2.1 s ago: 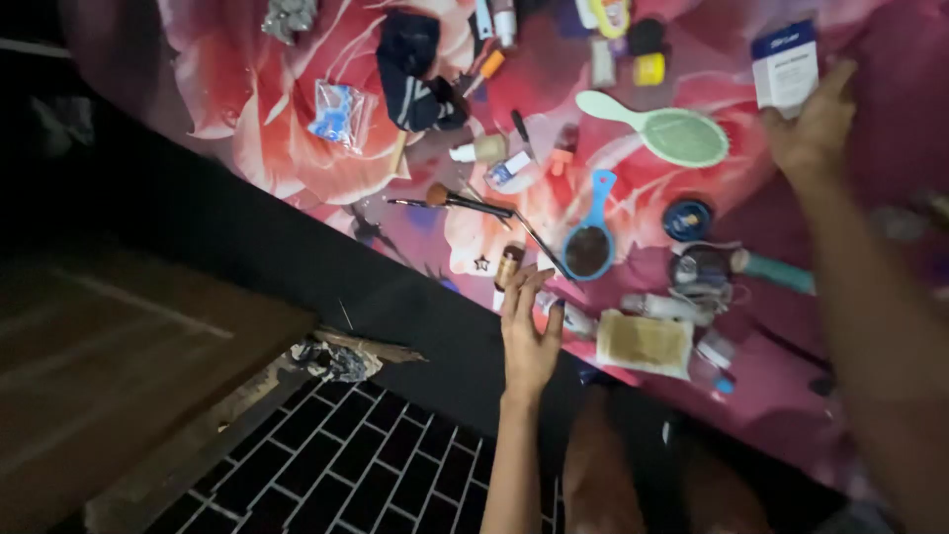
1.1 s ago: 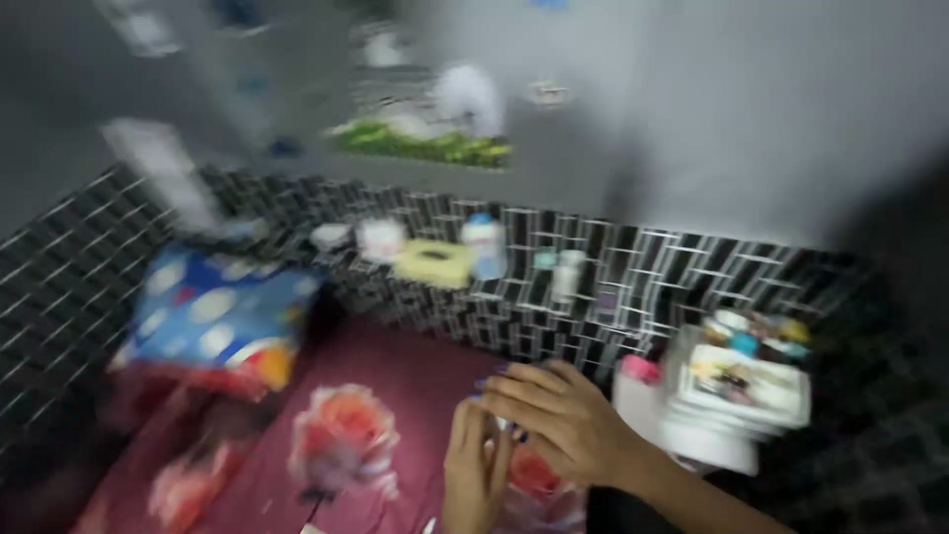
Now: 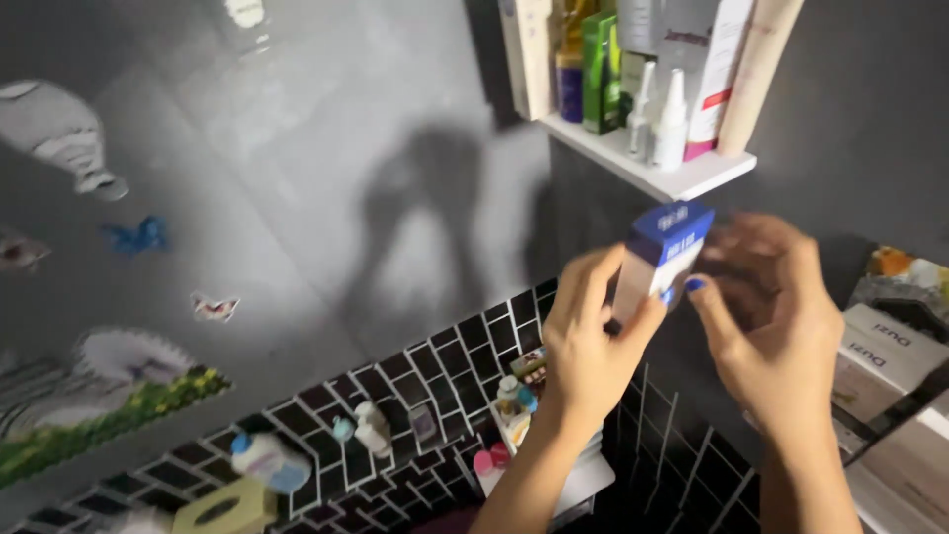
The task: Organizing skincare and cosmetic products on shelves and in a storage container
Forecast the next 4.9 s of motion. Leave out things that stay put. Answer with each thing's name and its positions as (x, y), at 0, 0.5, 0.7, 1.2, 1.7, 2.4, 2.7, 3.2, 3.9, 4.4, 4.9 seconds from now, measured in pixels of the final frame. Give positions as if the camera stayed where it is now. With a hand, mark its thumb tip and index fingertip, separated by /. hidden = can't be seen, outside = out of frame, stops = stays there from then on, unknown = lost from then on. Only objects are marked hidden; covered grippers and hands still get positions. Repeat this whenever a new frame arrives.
blue and white Dr.Leo box: (661, 261) (707, 118) (704, 114) (713, 109) (720, 102) (719, 100) (725, 101) (834, 167) outside outside outside
left hand: (648, 293)/(623, 250) (697, 147)/(669, 116) (702, 149)/(662, 123) (708, 146)/(668, 117) (707, 152)/(665, 120) (682, 133)/(655, 117) (689, 136)/(666, 110) (713, 202)/(712, 191) outside outside outside
right hand: (695, 282)/(737, 225) (706, 185)/(736, 128) (706, 179)/(732, 127) (716, 184)/(735, 126) (719, 174)/(738, 118) (688, 152)/(772, 107) (694, 160)/(756, 118) (771, 212)/(915, 181) outside outside outside

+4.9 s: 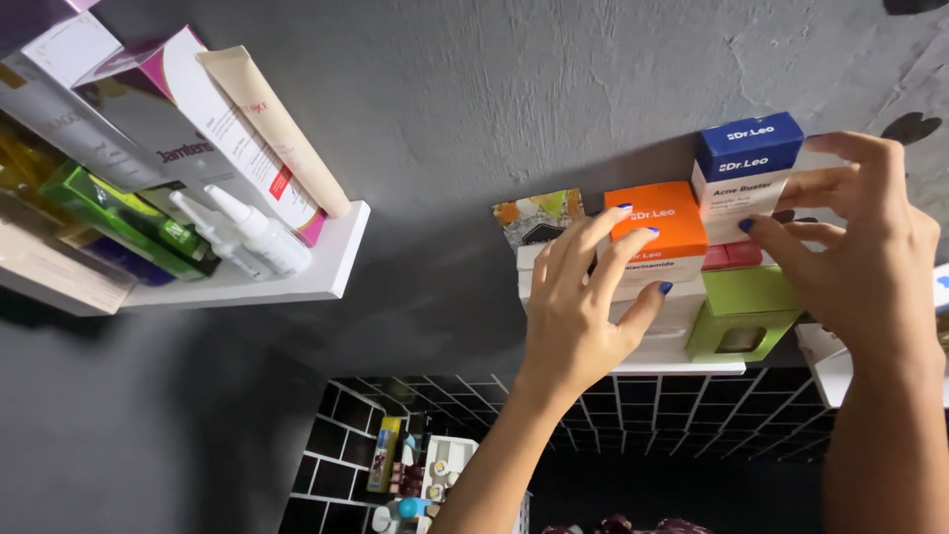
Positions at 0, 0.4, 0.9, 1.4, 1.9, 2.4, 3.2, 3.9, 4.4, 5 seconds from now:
left hand: (652, 277)/(643, 238) (669, 290)/(632, 237) (517, 406)/(488, 370) outside outside unknown
right hand: (757, 227)/(818, 148) (773, 239)/(865, 141) (616, 458)/(606, 425) outside outside outside outside outside outside outside

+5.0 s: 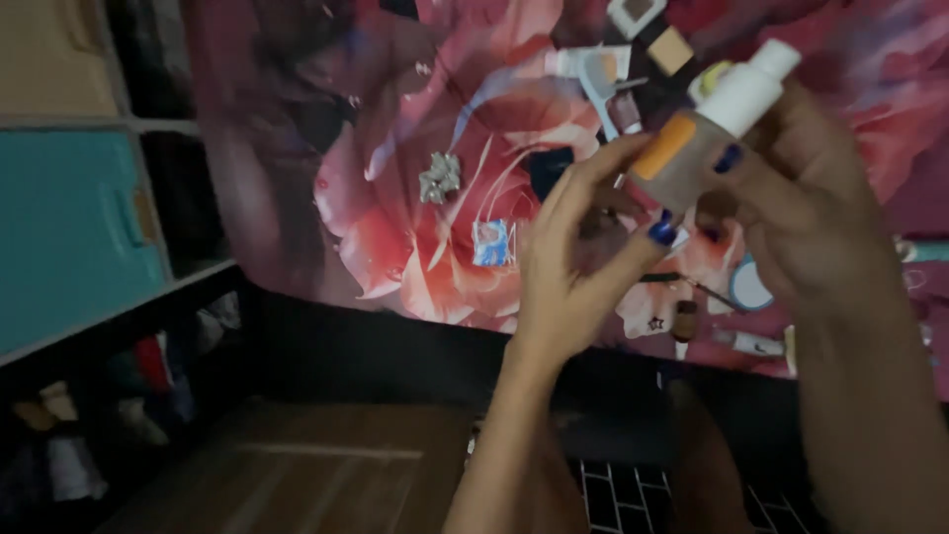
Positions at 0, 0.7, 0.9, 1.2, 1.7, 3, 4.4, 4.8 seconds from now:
frosted bottle with white pump: (709, 131) hidden hidden (440, 230) (450, 240) (542, 260) (595, 234) (607, 238)
navy sock with white stripes: (549, 171) (549, 171) (549, 171) (549, 171) (535, 187) (479, 189) stops
bunch of makeup brushes: (661, 277) (661, 277) (661, 277) (661, 277) (661, 277) (666, 277) (704, 223) (727, 227)
bunch of slim cosmetic tubes: (619, 180) (619, 180) (619, 180) (619, 180) (619, 180) (558, 251) (629, 244) (647, 250)

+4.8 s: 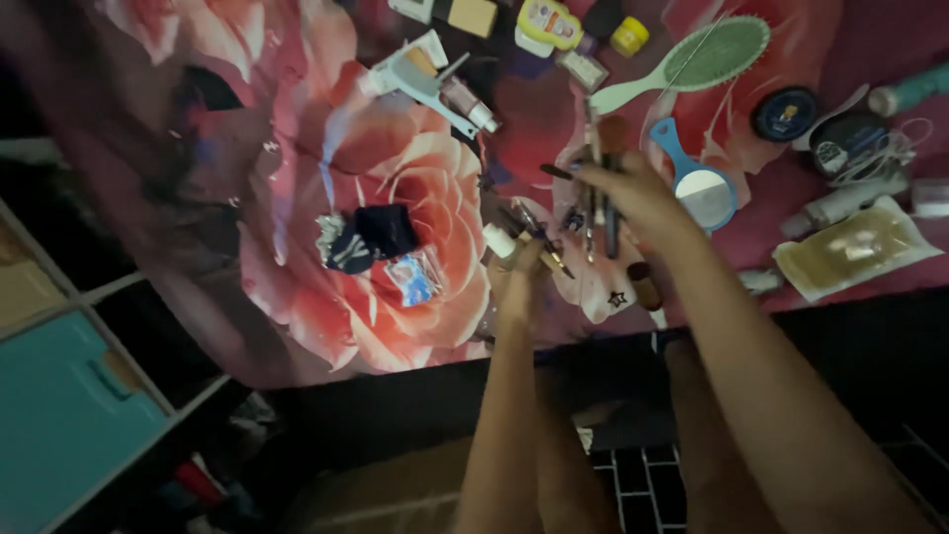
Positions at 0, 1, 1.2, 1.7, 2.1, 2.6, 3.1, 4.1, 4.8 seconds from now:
frosted bottle with white pump: (501, 243) outside outside hidden hidden hidden hidden hidden hidden
bunch of makeup brushes: (598, 190) outside outside outside hidden hidden hidden hidden outside
bunch of slim cosmetic tubes: (541, 242) hidden outside hidden hidden hidden hidden hidden hidden
left hand: (540, 244)/(528, 244) outside outside unknown
right hand: (568, 171)/(576, 171) outside outside outside unknown

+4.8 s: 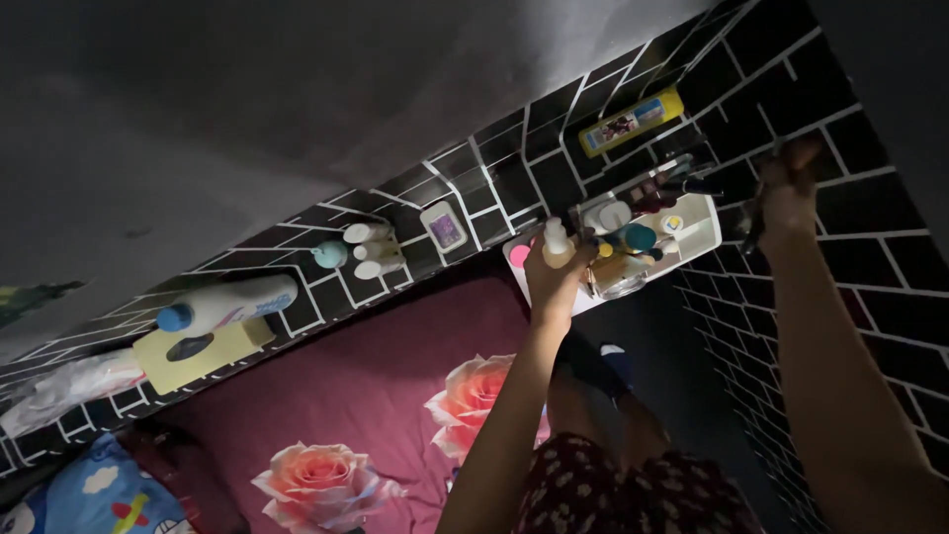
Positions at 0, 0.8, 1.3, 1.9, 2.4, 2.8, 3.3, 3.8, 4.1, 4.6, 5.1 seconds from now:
bunch of makeup brushes: (774, 185) (722, 182) (773, 170) (736, 174) (748, 189) (724, 182) (727, 181) (724, 179) (733, 206) (728, 201) (699, 192)
bunch of slim cosmetic tubes: (584, 255) (590, 252) (594, 247) (596, 249) (594, 248) (598, 253) (587, 252) (580, 244) (574, 237) (576, 240) (578, 247)
left hand: (593, 247)/(569, 229) (599, 244)/(577, 234) (603, 242)/(581, 229) (607, 244)/(584, 236) (606, 243)/(584, 237) (613, 250)/(588, 247) (601, 253)/(581, 250) (599, 255)/(582, 251) (597, 253)/(578, 245) (601, 253)/(581, 248) (595, 259)/(576, 256)
right hand: (768, 182)/(765, 177) (701, 178)/(707, 165) (739, 170)/(761, 154) (719, 168)/(734, 159) (738, 186)/(747, 189) (729, 171)/(739, 157) (731, 170)/(726, 162) (734, 174)/(724, 169) (746, 209)/(742, 197) (727, 199)/(727, 193) (701, 188)/(697, 181)

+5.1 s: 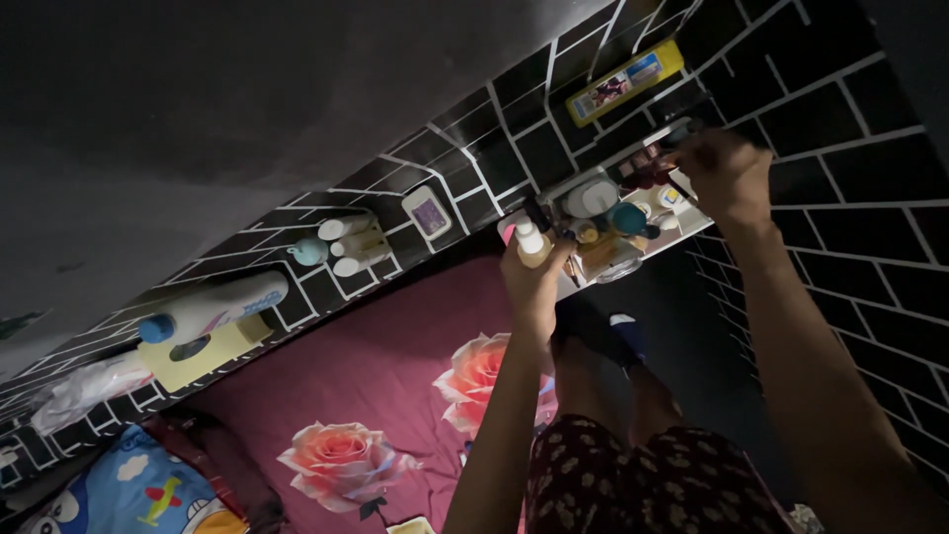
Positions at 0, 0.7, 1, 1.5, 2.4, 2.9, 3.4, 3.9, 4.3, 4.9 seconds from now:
frosted bottle with white pump: (531, 243) (529, 244) (529, 243) (523, 242) (529, 240) (529, 241) (527, 239) (539, 236) (543, 235) (613, 220)
bunch of makeup brushes: (688, 157) (681, 155) (678, 157) (677, 154) (682, 171) (670, 176) (705, 156) (685, 151) (677, 152) (688, 156)
bunch of slim cosmetic tubes: (550, 230) (551, 227) (550, 227) (544, 226) (549, 222) (548, 223) (547, 220) (560, 221) (563, 217) (641, 202)
left hand: (570, 242)/(549, 240) (571, 242)/(552, 236) (577, 240)/(562, 233) (564, 241)/(545, 225) (568, 239)/(551, 241) (571, 237)/(557, 230) (567, 237)/(549, 236) (584, 235)/(563, 231) (593, 233)/(575, 223) (656, 240)/(619, 174)
right hand: (690, 153)/(685, 145) (689, 178)/(650, 166) (675, 179)/(667, 152) (696, 174)/(679, 158) (676, 167)/(674, 159) (660, 176)/(667, 174) (724, 136)/(724, 145) (703, 138)/(700, 132) (677, 140)/(673, 142) (650, 209)/(629, 166)

